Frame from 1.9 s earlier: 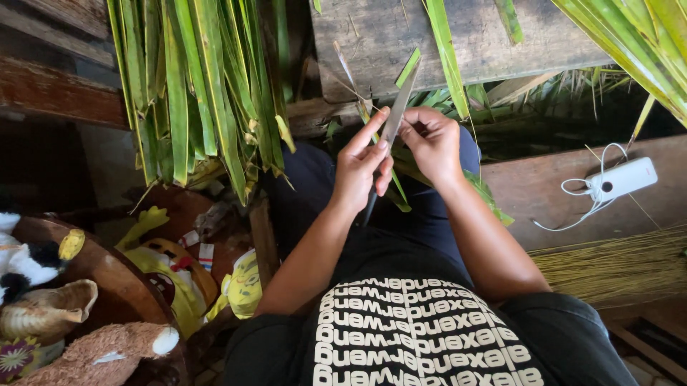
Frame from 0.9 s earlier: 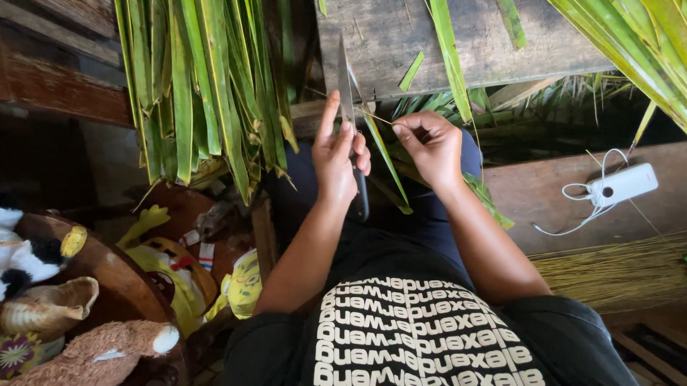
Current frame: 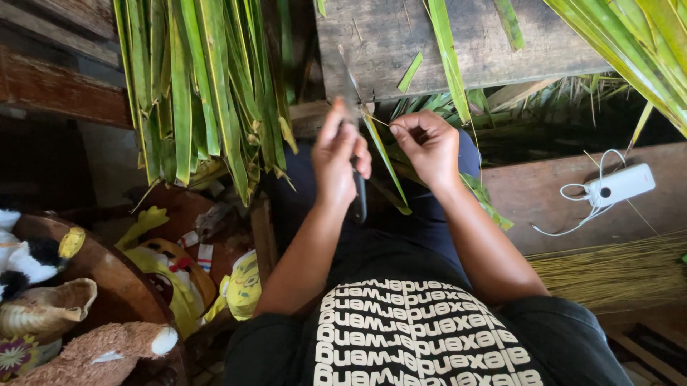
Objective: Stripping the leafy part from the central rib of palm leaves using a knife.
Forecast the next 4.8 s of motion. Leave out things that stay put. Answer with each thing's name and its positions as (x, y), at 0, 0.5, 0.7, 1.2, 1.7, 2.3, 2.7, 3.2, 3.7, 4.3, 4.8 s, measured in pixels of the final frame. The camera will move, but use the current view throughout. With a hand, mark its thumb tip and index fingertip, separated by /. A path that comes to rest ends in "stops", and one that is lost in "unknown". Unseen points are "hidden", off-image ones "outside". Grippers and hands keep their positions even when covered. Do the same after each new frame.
black-handled knife: (352, 134) (369, 137) (373, 140) (372, 139) (396, 152) (377, 144) (368, 139) (350, 135) (378, 146) (379, 145) (382, 150)
left hand: (347, 126)/(334, 100) (363, 134)/(355, 109) (367, 138)/(358, 110) (365, 136)/(361, 112) (394, 155)/(389, 119) (373, 142)/(367, 110) (363, 137)/(356, 111) (346, 130)/(334, 104) (375, 145)/(367, 114) (377, 147)/(364, 112) (379, 148)/(374, 115)

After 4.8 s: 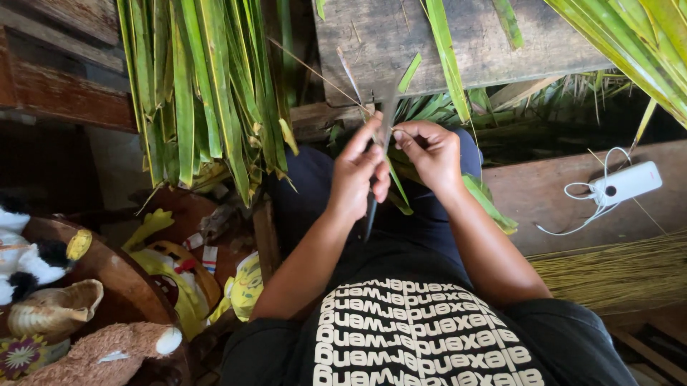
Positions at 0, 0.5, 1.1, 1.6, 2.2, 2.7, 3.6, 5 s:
black-handled knife: (381, 150) (376, 146) (367, 144) (361, 135) (366, 139) (375, 143) stops
palm leaf with thin rib: (401, 132) (399, 126) (388, 121) (380, 126) (384, 123) (391, 119) stops
left hand: (378, 148)/(373, 116) (374, 145)/(361, 109) (367, 147)/(362, 112) (359, 132)/(351, 105) (365, 133)/(354, 103) (374, 141)/(363, 108) stops
right hand: (398, 135)/(394, 133) (397, 129)/(392, 126) (388, 127)/(378, 121) (382, 128)/(375, 123) (386, 127)/(381, 122) (389, 122)/(385, 116) (385, 126)/(381, 121) (390, 127)/(386, 122)

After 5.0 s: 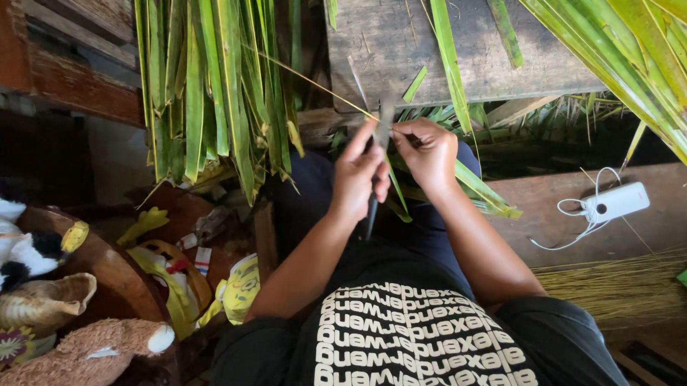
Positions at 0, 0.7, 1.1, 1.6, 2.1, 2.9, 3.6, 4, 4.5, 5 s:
black-handled knife: (380, 152) (378, 151) (378, 154) (361, 144) (358, 143) (381, 151) (386, 150) (381, 151) (383, 154) (360, 143)
left hand: (380, 149)/(370, 118) (378, 144)/(370, 115) (378, 147)/(374, 123) (359, 133)/(353, 111) (354, 134)/(347, 114) (380, 144)/(377, 116) (385, 152)/(381, 120) (380, 146)/(377, 119) (381, 150)/(377, 121) (357, 135)/(352, 111)
right hand: (396, 136)/(393, 131) (395, 139)/(390, 136) (396, 138)/(391, 135) (394, 138)/(390, 136) (395, 135)/(391, 134) (397, 142)/(394, 143) (398, 143)/(393, 144) (398, 139)/(392, 136) (397, 141)/(390, 136) (395, 146)/(389, 141)

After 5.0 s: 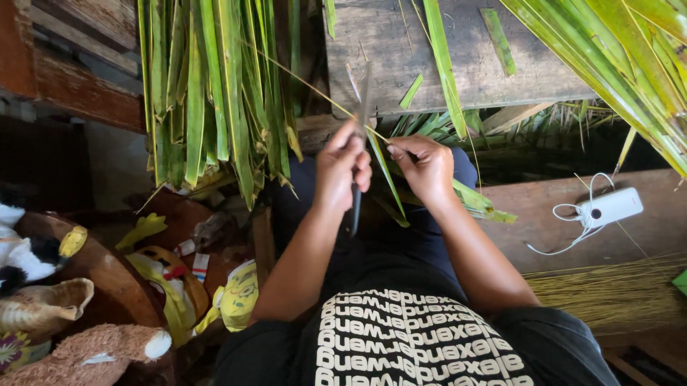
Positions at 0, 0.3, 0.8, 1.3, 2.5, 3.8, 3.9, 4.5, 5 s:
black-handled knife: (359, 148) (375, 156) (369, 151) (349, 144) (379, 158) (391, 170) (390, 171) (387, 169) (386, 164)
left hand: (356, 140)/(351, 116) (374, 148)/(368, 124) (368, 145)/(362, 119) (345, 134)/(337, 111) (380, 154)/(374, 127) (389, 173)/(391, 145) (389, 171)/(392, 143) (386, 155)/(392, 135) (385, 161)/(386, 139)
right hand: (393, 151)/(387, 146) (394, 144)/(388, 136) (395, 147)/(389, 141) (399, 149)/(392, 145) (397, 146)/(392, 140) (412, 160)/(404, 156) (411, 158)/(404, 152) (403, 150)/(403, 142) (403, 159)/(401, 153)

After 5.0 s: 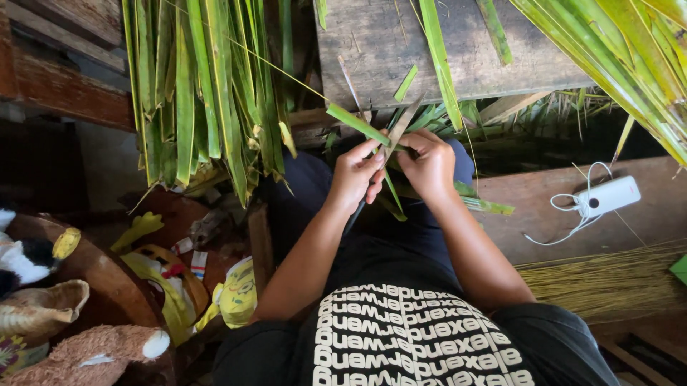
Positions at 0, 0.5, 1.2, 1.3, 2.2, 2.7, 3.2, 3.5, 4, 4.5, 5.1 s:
black-handled knife: (382, 159) (381, 154) (366, 145) (361, 141) (358, 140) (351, 134) (370, 140) (347, 131) (384, 162) (383, 160) (364, 144)
palm leaf with thin rib: (378, 136) (379, 133) (377, 138) (375, 135) (371, 129) (369, 127) (370, 115) (367, 127) stops
left hand: (382, 155)/(382, 133) (380, 152)/(379, 129) (365, 142)/(364, 124) (361, 138)/(356, 119) (358, 133)/(352, 114) (348, 125)/(345, 107) (371, 137)/(365, 111) (345, 125)/(337, 101) (381, 164)/(382, 133) (384, 151)/(383, 130) (362, 138)/(367, 122)
right hand: (399, 153)/(398, 147) (397, 153)/(398, 146) (390, 154)/(392, 149) (389, 155)/(390, 149) (387, 156)/(380, 138) (395, 150)/(381, 135) (390, 142)/(385, 130) (391, 153)/(388, 145) (403, 151)/(396, 149) (400, 143)/(399, 143) (392, 151)/(392, 145)

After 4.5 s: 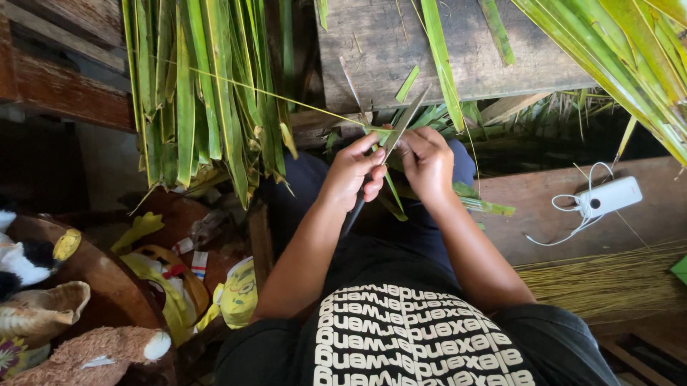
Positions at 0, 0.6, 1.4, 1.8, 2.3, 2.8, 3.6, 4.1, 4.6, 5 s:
black-handled knife: (382, 159) (363, 143) (387, 146) (374, 141) (374, 135) (379, 146) (358, 133) (381, 151) (371, 151) (353, 134)
palm leaf with thin rib: (367, 127) (365, 126) (511, 116) (477, 132) (458, 165) (437, 175) (420, 167) (415, 157) (408, 155) (399, 157)
left hand: (384, 150)/(382, 128) (362, 137)/(367, 121) (383, 151)/(362, 109) (371, 140)/(371, 113) (369, 137)/(369, 108) (379, 147)/(371, 115) (360, 131)/(353, 101) (382, 151)/(379, 121) (371, 144)/(372, 123) (354, 131)/(347, 103)
right hand: (400, 142)/(399, 142) (392, 149)/(391, 144) (413, 125)/(424, 120) (386, 148)/(386, 145) (396, 133)/(393, 132) (399, 141)/(392, 145) (395, 149)/(389, 145) (396, 146)/(391, 142) (394, 145)/(387, 143) (390, 147)/(380, 141)

